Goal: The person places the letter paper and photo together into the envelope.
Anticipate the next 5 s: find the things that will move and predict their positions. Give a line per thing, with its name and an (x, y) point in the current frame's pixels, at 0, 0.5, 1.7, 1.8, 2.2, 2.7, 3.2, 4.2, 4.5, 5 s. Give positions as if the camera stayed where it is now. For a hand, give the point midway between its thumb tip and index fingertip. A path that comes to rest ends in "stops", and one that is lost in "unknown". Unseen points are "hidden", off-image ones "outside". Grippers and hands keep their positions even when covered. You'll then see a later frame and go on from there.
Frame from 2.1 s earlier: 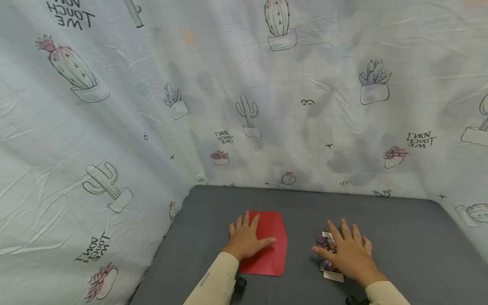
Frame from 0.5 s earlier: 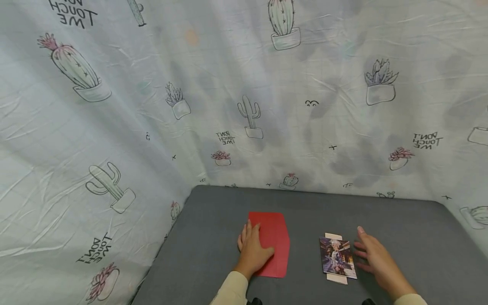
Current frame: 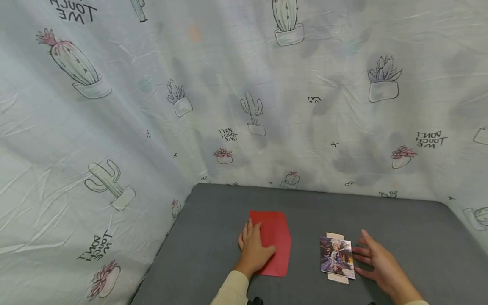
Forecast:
colorful illustrated photo: (337, 258) (333, 258) (324, 253) (323, 253) (316, 253) (307, 254) (300, 252) (289, 253) (288, 255) (285, 257)
right hand: (362, 238) (356, 243) (338, 247) (336, 248) (328, 249) (320, 250) (312, 246) (302, 248) (300, 250) (298, 255)

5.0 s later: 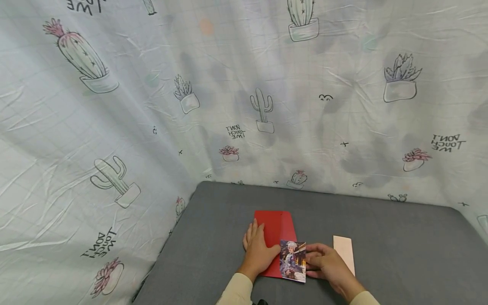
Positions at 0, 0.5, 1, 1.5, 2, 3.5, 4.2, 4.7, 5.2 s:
colorful illustrated photo: (292, 260) (290, 260) (288, 260) (286, 259) (286, 260) (284, 259) stops
right hand: (304, 257) (301, 256) (297, 256) (293, 255) (292, 255) (286, 257) (284, 258) stops

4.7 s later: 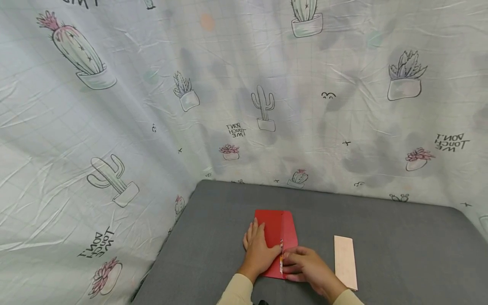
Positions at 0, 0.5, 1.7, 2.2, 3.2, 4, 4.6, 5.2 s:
right hand: (281, 257) (281, 257) (287, 252) (305, 245) (323, 241) (345, 243) (354, 245) (349, 256)

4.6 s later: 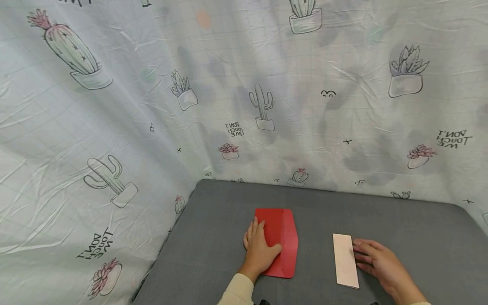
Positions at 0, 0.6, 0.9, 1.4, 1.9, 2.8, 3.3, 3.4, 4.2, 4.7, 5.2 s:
folded pale pink letter paper: (345, 259) (341, 260) (342, 261) (343, 255) (340, 258) (334, 259) (332, 260) (329, 259) (318, 257) (314, 256) (309, 255)
right hand: (355, 243) (349, 254) (348, 255) (347, 249) (349, 251) (343, 255) (340, 256) (338, 256) (328, 254) (323, 253) (319, 253)

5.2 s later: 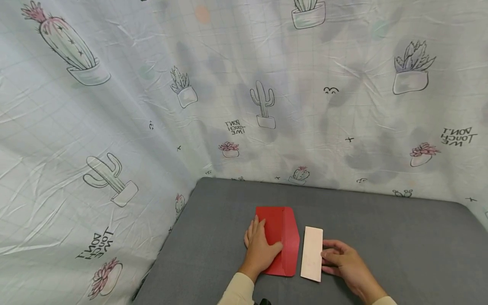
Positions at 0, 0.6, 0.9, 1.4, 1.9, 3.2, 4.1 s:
folded pale pink letter paper: (312, 253) (308, 252) (307, 251) (305, 250) (303, 250) (294, 249) (291, 249)
right hand: (320, 251) (315, 249) (315, 249) (313, 248) (311, 248) (303, 247) (299, 247)

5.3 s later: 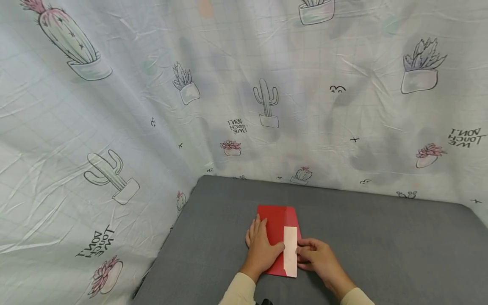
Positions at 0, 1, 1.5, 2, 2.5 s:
right hand: (295, 249) (292, 256) (289, 256) (287, 257) (284, 256)

